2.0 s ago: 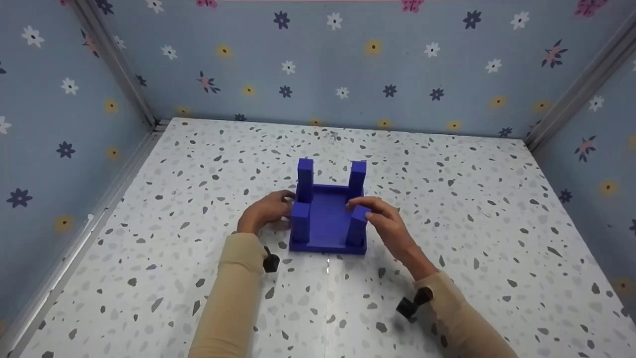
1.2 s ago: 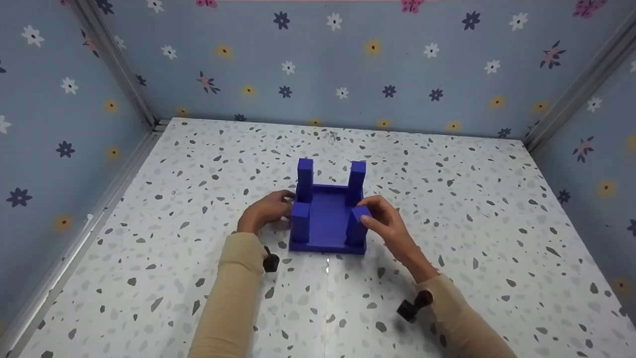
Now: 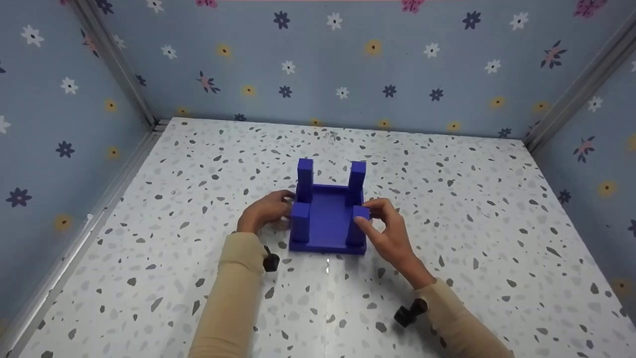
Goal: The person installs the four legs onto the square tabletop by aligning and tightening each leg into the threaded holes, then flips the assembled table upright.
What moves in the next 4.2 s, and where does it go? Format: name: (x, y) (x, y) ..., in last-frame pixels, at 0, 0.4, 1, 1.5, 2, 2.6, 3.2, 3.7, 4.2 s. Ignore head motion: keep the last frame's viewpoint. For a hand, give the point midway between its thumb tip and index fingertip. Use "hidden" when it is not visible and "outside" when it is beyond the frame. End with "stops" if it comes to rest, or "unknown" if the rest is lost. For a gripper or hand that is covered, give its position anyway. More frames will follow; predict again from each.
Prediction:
left hand: (291, 199) (290, 199) (291, 200) (290, 198) (267, 155) (266, 146) (267, 155) (276, 169) (286, 188)
right hand: (353, 208) (352, 207) (353, 207) (353, 207) (392, 166) (403, 159) (397, 160) (393, 161) (385, 166)

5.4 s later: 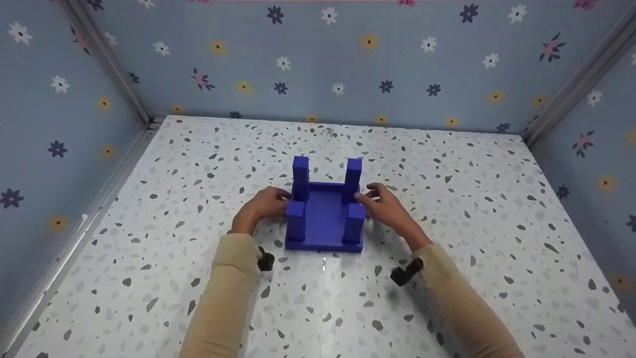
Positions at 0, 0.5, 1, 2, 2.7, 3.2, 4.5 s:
blue square tabletop with legs: (325, 217) (325, 217) (325, 216) (327, 199) (340, 180) (341, 185) (343, 188)
left hand: (286, 197) (287, 197) (288, 195) (286, 186) (294, 169) (297, 173) (296, 185)
right hand: (354, 185) (348, 196) (350, 195) (353, 191) (370, 173) (376, 180) (376, 195)

